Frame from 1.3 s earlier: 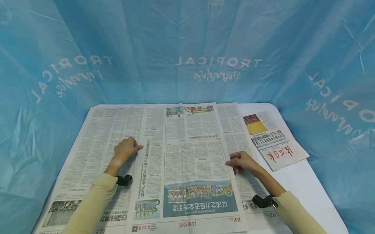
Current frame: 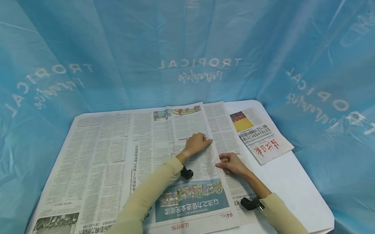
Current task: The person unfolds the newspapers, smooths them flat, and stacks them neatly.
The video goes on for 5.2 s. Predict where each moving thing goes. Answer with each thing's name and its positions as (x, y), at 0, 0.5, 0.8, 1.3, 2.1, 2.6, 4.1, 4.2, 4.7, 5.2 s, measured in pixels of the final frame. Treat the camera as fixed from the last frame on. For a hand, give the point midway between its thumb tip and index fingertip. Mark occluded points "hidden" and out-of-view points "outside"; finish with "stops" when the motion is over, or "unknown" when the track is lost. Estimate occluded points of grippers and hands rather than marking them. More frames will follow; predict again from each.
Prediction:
newspaper with Chinese print: (175, 161) (174, 160) (174, 160) (174, 161) (176, 162) (179, 162) (171, 162) (170, 162) (166, 162) (162, 164)
left hand: (208, 143) (210, 143) (208, 142) (205, 142) (188, 140) (174, 143) (120, 153) (117, 153) (109, 154) (100, 158)
right hand: (217, 161) (216, 162) (216, 161) (217, 157) (211, 150) (211, 150) (221, 150) stops

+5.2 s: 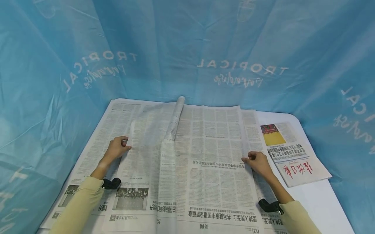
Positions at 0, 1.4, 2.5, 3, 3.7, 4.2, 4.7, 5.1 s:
newspaper with Chinese print: (185, 161) (179, 161) stops
left hand: (130, 144) (107, 144) (97, 142) (93, 142) (89, 143) (88, 142) (94, 137) (134, 136)
right hand: (247, 160) (255, 159) (261, 160) (266, 160) (268, 160) (268, 160) (277, 162) (285, 164)

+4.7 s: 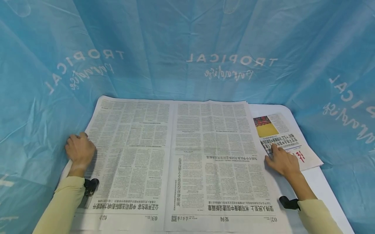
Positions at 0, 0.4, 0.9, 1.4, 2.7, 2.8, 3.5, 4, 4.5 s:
newspaper with red masthead and yellow photo: (284, 142) (285, 142) (285, 143) (258, 147) (210, 150) (210, 151) (209, 150) (205, 151) (197, 151)
left hand: (85, 140) (126, 136) (164, 143) (183, 146) (192, 147) (192, 148) (189, 150) (184, 150) (176, 148)
right hand: (270, 154) (278, 155) (277, 156) (251, 162) (195, 168) (194, 168) (194, 162) (204, 161) (214, 162)

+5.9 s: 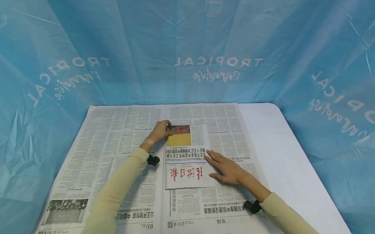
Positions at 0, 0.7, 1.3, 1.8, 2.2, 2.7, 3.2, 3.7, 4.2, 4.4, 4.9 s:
newspaper with red masthead and yellow photo: (188, 155) (187, 155) (179, 157) (175, 159) (170, 159) stops
left hand: (172, 130) (170, 127) (162, 138) (142, 145) (130, 140) (131, 135) (132, 134) (131, 147) (130, 151) (128, 151) (126, 149)
right hand: (208, 166) (209, 163) (209, 163) (209, 163) (210, 164) (215, 165) (215, 163) (213, 153) stops

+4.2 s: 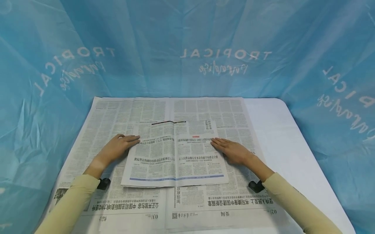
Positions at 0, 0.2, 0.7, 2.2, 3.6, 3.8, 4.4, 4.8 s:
newspaper with red masthead and yellow photo: (175, 151) (175, 151) (175, 152) (176, 152) (181, 152) (180, 148) (178, 142) (180, 141)
left hand: (135, 144) (133, 143) (131, 141) (139, 139) (134, 131) (134, 130) (138, 129) (140, 133)
right hand: (218, 148) (218, 148) (217, 148) (215, 147) (228, 129) (227, 127) (220, 127) (223, 130)

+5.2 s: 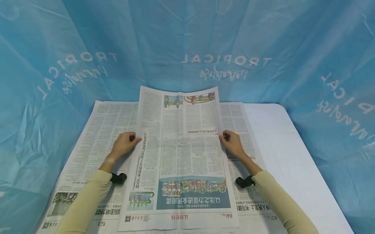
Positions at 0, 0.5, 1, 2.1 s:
newspaper with red masthead and yellow photo: (180, 150) (181, 156) stops
left hand: (138, 141) (139, 139) (141, 142) (184, 138)
right hand: (221, 136) (220, 138) (224, 151) (224, 160)

